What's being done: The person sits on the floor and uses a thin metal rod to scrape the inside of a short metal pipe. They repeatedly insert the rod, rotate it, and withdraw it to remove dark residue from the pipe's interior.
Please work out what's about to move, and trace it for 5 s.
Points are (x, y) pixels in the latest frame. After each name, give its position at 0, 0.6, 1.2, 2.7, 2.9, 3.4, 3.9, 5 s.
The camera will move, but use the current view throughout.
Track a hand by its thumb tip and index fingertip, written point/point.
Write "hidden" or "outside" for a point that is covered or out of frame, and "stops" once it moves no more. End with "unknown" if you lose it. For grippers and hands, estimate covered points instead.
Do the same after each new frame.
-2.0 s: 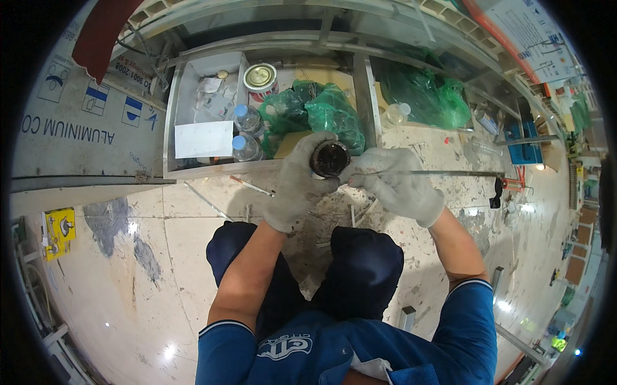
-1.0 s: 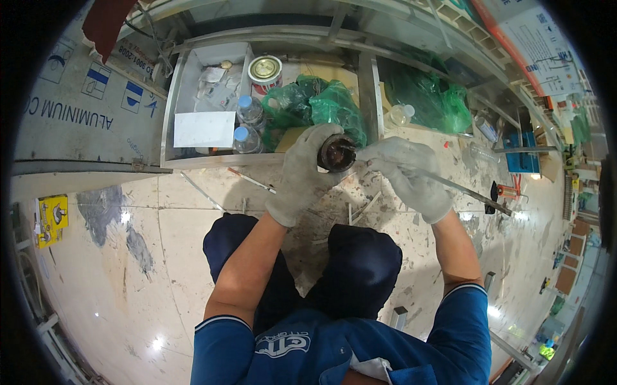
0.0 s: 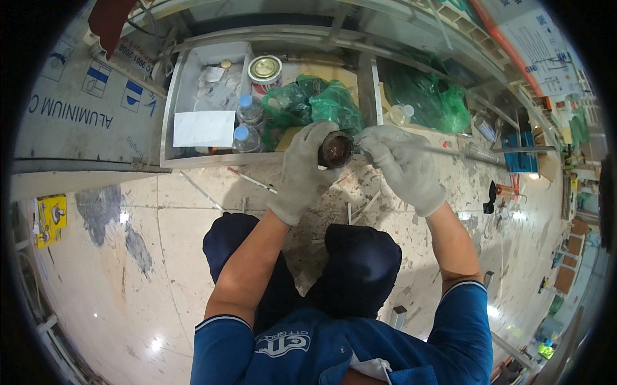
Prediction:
thin metal rod: (431, 149) (423, 137) (423, 138) (428, 159) (431, 148) (431, 172) (429, 153) (432, 165)
right hand: (366, 144)/(361, 143) (367, 147)/(358, 148) (366, 152)/(357, 156) (365, 158)/(354, 158) (369, 151)/(360, 151) (359, 166)/(353, 162) (366, 153)/(358, 151) (369, 151)/(359, 148)

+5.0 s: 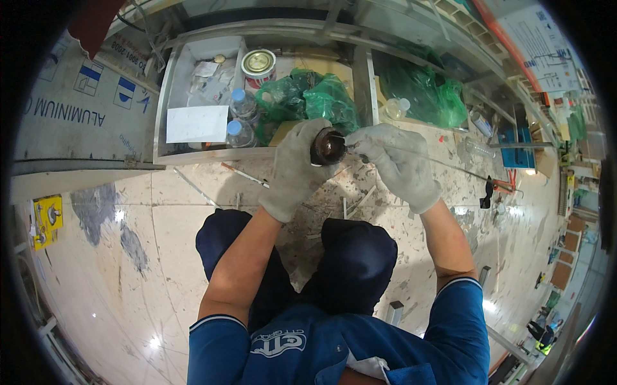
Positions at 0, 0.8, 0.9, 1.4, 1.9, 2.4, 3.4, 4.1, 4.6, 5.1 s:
thin metal rod: (429, 159) (425, 152) (431, 168) (426, 146) (424, 134) (417, 134) (419, 166) (413, 184) (414, 127) (418, 177)
right hand: (363, 144)/(354, 141) (358, 143)/(352, 142) (358, 154)/(351, 153) (364, 142)/(357, 141) (357, 148)/(348, 146) (360, 147)/(351, 152) (362, 155)/(351, 152) (355, 160)/(348, 151) (362, 141)/(353, 144) (355, 165)/(349, 161)

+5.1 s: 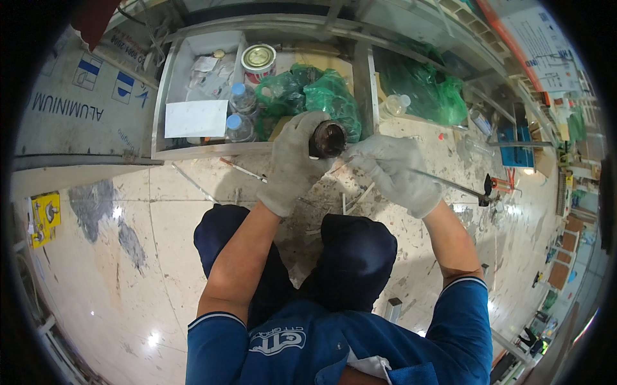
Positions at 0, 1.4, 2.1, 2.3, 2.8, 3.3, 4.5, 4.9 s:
thin metal rod: (419, 172) (427, 137) (423, 148) (428, 155) (431, 163) (449, 144) (445, 144) (451, 139)
left hand: (332, 154)/(326, 115) (333, 151)/(327, 115) (336, 153)/(330, 118) (335, 152)/(329, 116) (337, 156)/(328, 115) (335, 158)/(327, 116) (342, 158)/(333, 117) (345, 156)/(332, 112)
right hand: (356, 160)/(350, 156) (366, 137)/(357, 139) (369, 139)/(360, 138) (365, 153)/(355, 152) (363, 155)/(355, 144) (361, 153)/(349, 146) (365, 145)/(355, 145) (396, 134)/(383, 142)

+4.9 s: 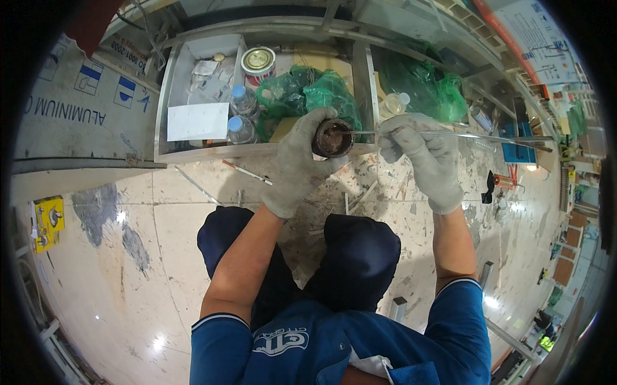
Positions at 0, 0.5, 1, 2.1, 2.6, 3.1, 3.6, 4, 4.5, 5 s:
small dark open can: (333, 139) (326, 150) (317, 180) hidden (317, 178) stops
thin metal rod: (448, 133) (383, 124) (351, 163) hidden (357, 166) stops
clear plastic bottle: (244, 101) (244, 101) (244, 101) (245, 97) (320, 120) (327, 148) (320, 168) (315, 171) (289, 181) (284, 180)
blue bottle cap: (238, 91) (238, 91) (238, 91) (250, 82) (332, 98) (355, 150) (343, 162) (344, 167) (360, 210) (354, 211)
left hand: (345, 155)/(331, 111) (337, 166)/(323, 133) (322, 189)/(316, 167) (311, 156)/(290, 144) (350, 127)/(317, 88) (333, 165)/(329, 119) (321, 183)/(320, 148) (319, 191)/(317, 151) (291, 192)/(301, 165) (300, 189)/(305, 164)
right hand: (394, 131)/(381, 140) (347, 138)/(340, 129) (356, 166)/(354, 162) (245, 91)/(255, 75) (326, 104)/(334, 79) (358, 150)/(344, 121) (337, 174)/(335, 148) (339, 175)/(338, 153) (355, 215)/(358, 205) (350, 217)/(353, 203)

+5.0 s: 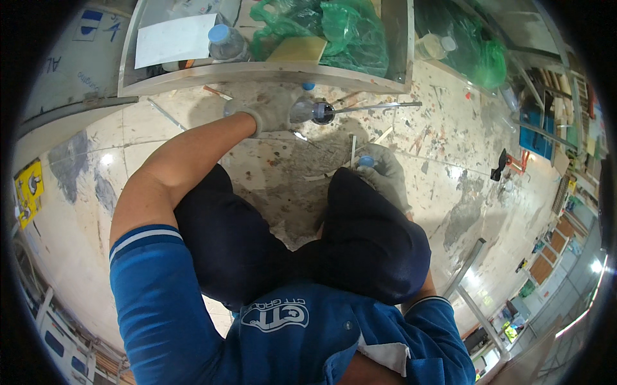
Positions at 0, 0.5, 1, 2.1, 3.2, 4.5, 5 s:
small dark open can: (323, 113) (323, 113) (323, 113) (323, 113) (323, 113) (323, 112) (364, 101)
thin metal rod: (376, 107) (376, 107) (376, 107) (376, 107) (376, 107) (374, 109) (437, 130)
clear plastic bottle: (280, 112) (279, 113) (276, 113) (335, 118) outside (235, 12) (235, 12)
blue bottle cap: (366, 161) (363, 162) (361, 162) (362, 117) outside outside outside
left hand: (299, 125)/(307, 95) (283, 127)/(294, 100) (280, 123)/(297, 97) (323, 143)/(334, 105) unknown
right hand: (359, 167)/(363, 149) (357, 167)/(362, 150) (357, 169)/(360, 151) (364, 132)/(362, 109) outside (342, 111)/(337, 112) (399, 108)/(395, 98)

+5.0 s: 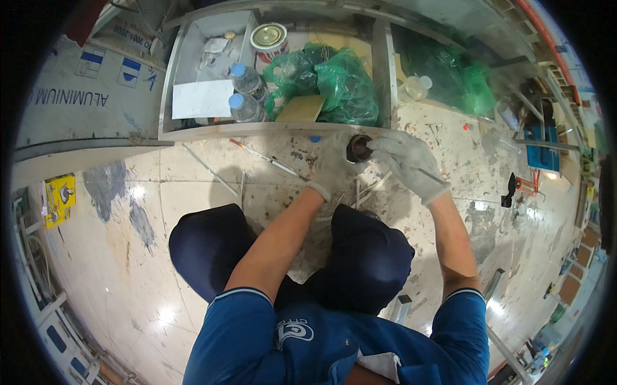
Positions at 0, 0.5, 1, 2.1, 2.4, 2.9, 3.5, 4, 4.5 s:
small dark open can: (360, 148) (379, 126) (364, 114) (364, 119) stops
thin metal rod: (408, 166) (458, 99) (448, 165) (448, 169) (419, 176) (450, 148) (482, 127) (456, 124) (453, 150)
left hand: (366, 163)/(357, 133) (387, 144)/(379, 108) (373, 128)/(360, 94) (368, 136)/(362, 98) (369, 134)/(360, 95) (366, 134)/(357, 95) (368, 136)/(360, 101) stops
right hand: (379, 152)/(375, 144) (403, 110)/(399, 117) (398, 144)/(387, 133) (403, 146)/(386, 130) (391, 148)/(377, 133) (400, 120)/(391, 114) (400, 121)/(394, 117) (391, 136)/(384, 131) (390, 134)/(386, 133)

